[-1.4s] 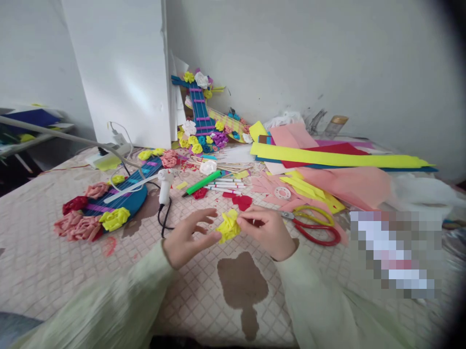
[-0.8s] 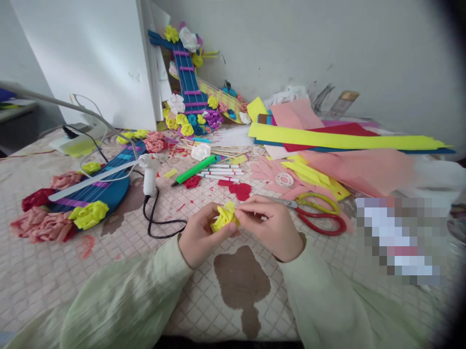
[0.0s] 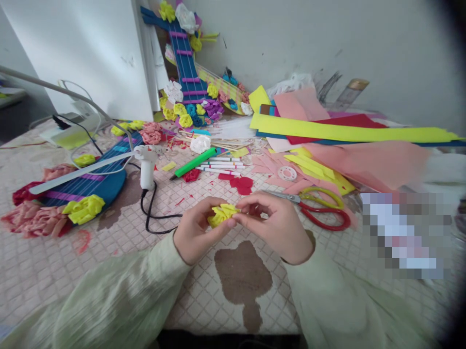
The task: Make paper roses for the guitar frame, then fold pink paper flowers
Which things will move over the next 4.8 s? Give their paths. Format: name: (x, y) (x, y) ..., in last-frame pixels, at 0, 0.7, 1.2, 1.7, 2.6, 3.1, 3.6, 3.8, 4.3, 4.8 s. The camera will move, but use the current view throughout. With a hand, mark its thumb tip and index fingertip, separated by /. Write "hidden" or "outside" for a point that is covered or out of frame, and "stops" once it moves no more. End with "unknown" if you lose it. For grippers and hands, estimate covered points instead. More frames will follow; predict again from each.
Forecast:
yellow paper rose: (223, 214) (220, 222) (222, 211) (221, 209) stops
left hand: (233, 223)/(229, 211) (225, 207)/(220, 211) (233, 221)/(227, 208) (232, 220)/(225, 205) (225, 215)/(226, 205) (225, 214)/(218, 195) (223, 216)/(223, 205) (223, 215)/(223, 204) (226, 217)/(223, 202) (225, 219)/(225, 202)
right hand: (237, 215)/(237, 210) (231, 220)/(229, 219) (236, 214)/(233, 215) (240, 211)/(234, 213) (240, 208)/(238, 210) (241, 210)/(240, 208) (240, 211)/(236, 212) stops

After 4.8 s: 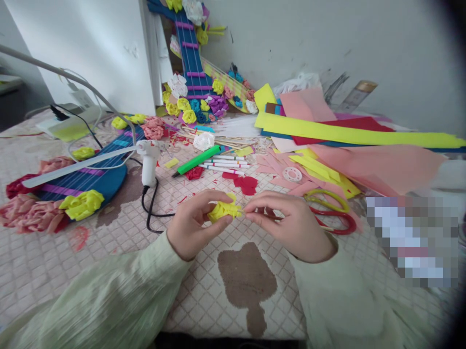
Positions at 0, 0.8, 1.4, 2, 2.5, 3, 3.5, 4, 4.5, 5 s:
yellow paper rose: (225, 208) (235, 221) (232, 215) (233, 217) (232, 213) (233, 218) (233, 226) (231, 226) (228, 223) (229, 223)
thin wooden skewer: (261, 214) (268, 213) (262, 215) (262, 216) (262, 215) (263, 215) (271, 219) (265, 219) stops
left hand: (231, 220)/(231, 202) (239, 235)/(240, 204) (239, 220)/(234, 211) (239, 224)/(238, 213) (241, 221)/(240, 211) (238, 221)/(242, 213) (237, 217)/(242, 214) (236, 215)/(240, 215) (234, 217)/(235, 217) (234, 216)/(235, 216)
right hand: (249, 214)/(246, 216) (249, 215)/(260, 223) (242, 214)/(248, 222) (243, 214)/(250, 220) (249, 216)/(239, 203) (246, 216)/(242, 207) (247, 213)/(238, 212) (244, 214)/(235, 209) (243, 213)/(237, 221) (244, 213)/(235, 219)

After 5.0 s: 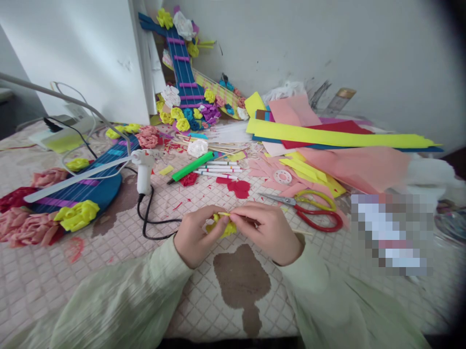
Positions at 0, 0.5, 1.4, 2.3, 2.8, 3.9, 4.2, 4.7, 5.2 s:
yellow paper rose: (222, 226) (224, 227) (225, 226) (224, 220) stops
left hand: (227, 219)/(229, 220) (230, 219)/(232, 222) (227, 219)/(231, 220) (230, 224)/(232, 213) (232, 221)/(231, 213) (233, 224)/(230, 211) (232, 220)/(226, 209) (232, 220)/(232, 213) (232, 218)/(233, 213)
right hand: (235, 216)/(228, 222) (236, 215)/(229, 218) (237, 217)/(230, 220) (238, 216)/(233, 219) (240, 214)/(232, 217) (241, 215)/(237, 213) stops

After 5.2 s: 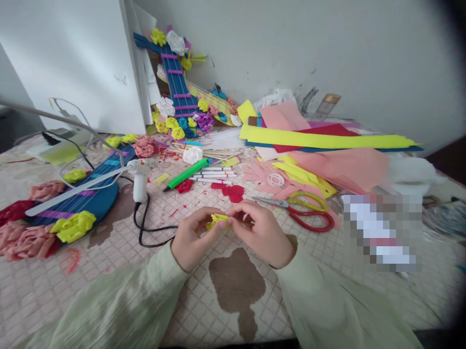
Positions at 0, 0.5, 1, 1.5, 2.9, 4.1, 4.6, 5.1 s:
white hot glue gun: (140, 181) (140, 181) (140, 181) (140, 181) (140, 181) (140, 181) (136, 180) (126, 192)
yellow paper rose: (218, 222) (218, 223) (218, 224) (217, 223) (220, 224) (242, 200) (239, 202) (233, 207)
thin wooden skewer: (248, 223) (248, 224) (248, 222) (247, 221) (246, 223) (268, 198) (264, 199) (259, 203)
left hand: (225, 223)/(226, 217) (220, 220)/(223, 218) (221, 220)/(222, 219) (219, 217)/(219, 216) (221, 222)/(224, 218) (111, 228)/(103, 221) (150, 185)/(144, 181) (146, 210)/(149, 197)
right hand: (233, 221)/(229, 220) (233, 222)/(225, 218) (230, 222)/(226, 217) (236, 220)/(230, 215) (231, 220)/(226, 222) (254, 194)/(252, 198) (252, 197)/(250, 201) (246, 202)/(243, 204)

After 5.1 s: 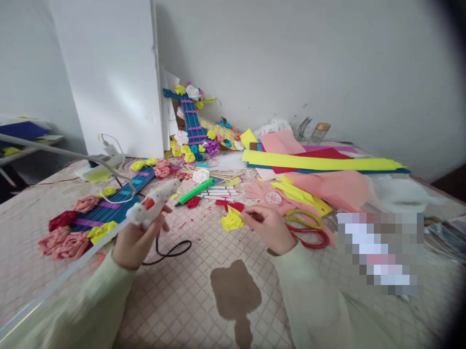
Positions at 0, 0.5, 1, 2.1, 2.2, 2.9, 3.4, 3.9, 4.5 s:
white hot glue gun: (151, 205) (206, 272) (208, 271) (211, 274) (211, 274) (210, 279) (152, 206) (157, 189) (159, 195)
left hand: (164, 219)/(167, 209) (198, 268)/(206, 258) (201, 265)/(206, 259) (202, 266)/(209, 261) (202, 266)/(209, 261) (196, 269)/(208, 258) (167, 215)/(165, 211) (168, 195)/(160, 202) (155, 222)/(153, 220)

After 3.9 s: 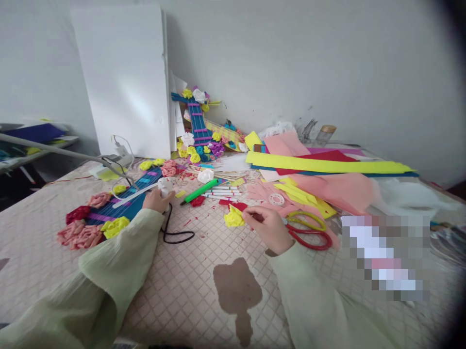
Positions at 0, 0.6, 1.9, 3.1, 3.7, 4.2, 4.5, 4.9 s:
yellow paper rose: (234, 218) (231, 224) (221, 231) (223, 233) (220, 232) (218, 227) stops
thin wooden skewer: (253, 217) (251, 221) (243, 231) stops
left hand: (174, 194)/(167, 200) (162, 219)/(160, 217) (230, 236)/(228, 232) (230, 237)/(228, 233) (228, 237)/(226, 232) (225, 228)/(220, 226) stops
right hand: (244, 214)/(242, 217) (241, 219)/(239, 219) (233, 231)/(231, 230) (233, 231)/(231, 231) (232, 232)/(232, 232) (238, 229)/(235, 223) stops

